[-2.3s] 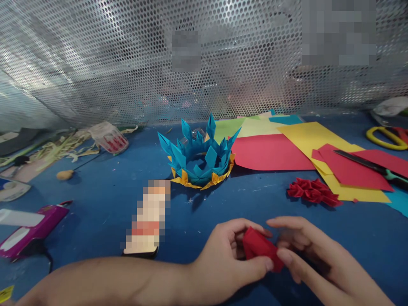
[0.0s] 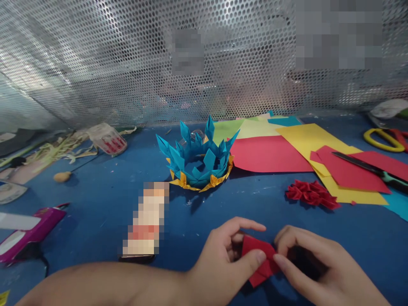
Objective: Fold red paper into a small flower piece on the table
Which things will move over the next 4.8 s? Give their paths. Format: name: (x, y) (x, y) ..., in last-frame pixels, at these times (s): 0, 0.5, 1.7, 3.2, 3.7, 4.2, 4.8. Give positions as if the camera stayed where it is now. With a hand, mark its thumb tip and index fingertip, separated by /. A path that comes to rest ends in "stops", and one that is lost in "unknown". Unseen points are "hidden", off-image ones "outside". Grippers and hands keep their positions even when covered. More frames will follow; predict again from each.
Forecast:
small folded red paper: (261, 258) (263, 258) (263, 258) (272, 252) (265, 257) (265, 256) (271, 258)
left hand: (274, 260)/(267, 233) (271, 263)/(263, 219) (278, 257)/(263, 238) (285, 257)/(269, 255) (292, 276)/(264, 262) (293, 276)/(263, 263) (288, 262)/(261, 266)
right hand: (273, 250)/(283, 271) (274, 258)/(270, 258) (277, 257)/(277, 269) (268, 262)/(275, 254) (283, 262)/(274, 270) (279, 262)/(277, 270) (269, 259)/(280, 252)

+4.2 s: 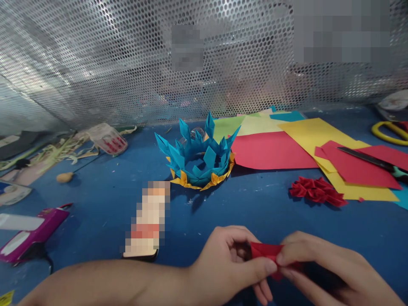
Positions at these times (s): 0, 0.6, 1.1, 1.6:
small folded red paper: (269, 256) (275, 258) (272, 255) (279, 246)
left hand: (298, 279)/(266, 263) (293, 264)/(265, 266) (289, 267)/(258, 260) (280, 254)/(288, 249)
right hand: (284, 263)/(282, 271) (273, 259)/(284, 252) (280, 244)/(299, 256) (279, 238)/(282, 240)

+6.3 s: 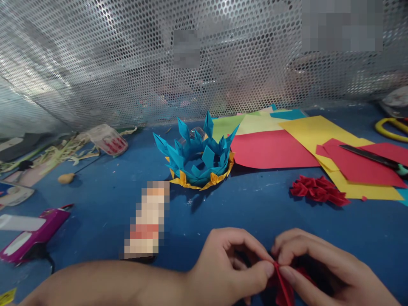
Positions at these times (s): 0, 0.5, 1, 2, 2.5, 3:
small folded red paper: (283, 282) (286, 290) (273, 263) (274, 262) (275, 263) (274, 265)
left hand: (282, 273)/(269, 268) (291, 294)/(271, 266) (271, 254)/(264, 246) (288, 276)/(269, 264) (287, 263)/(297, 284) (285, 259)/(293, 277)

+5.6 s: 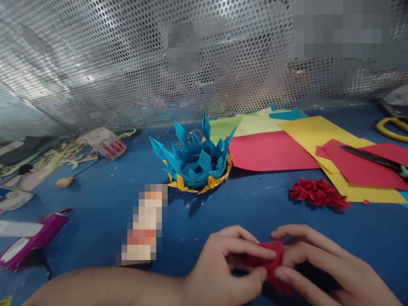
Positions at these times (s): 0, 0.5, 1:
left hand: (272, 287)/(283, 257) (290, 297)/(276, 277) (286, 267)/(257, 257)

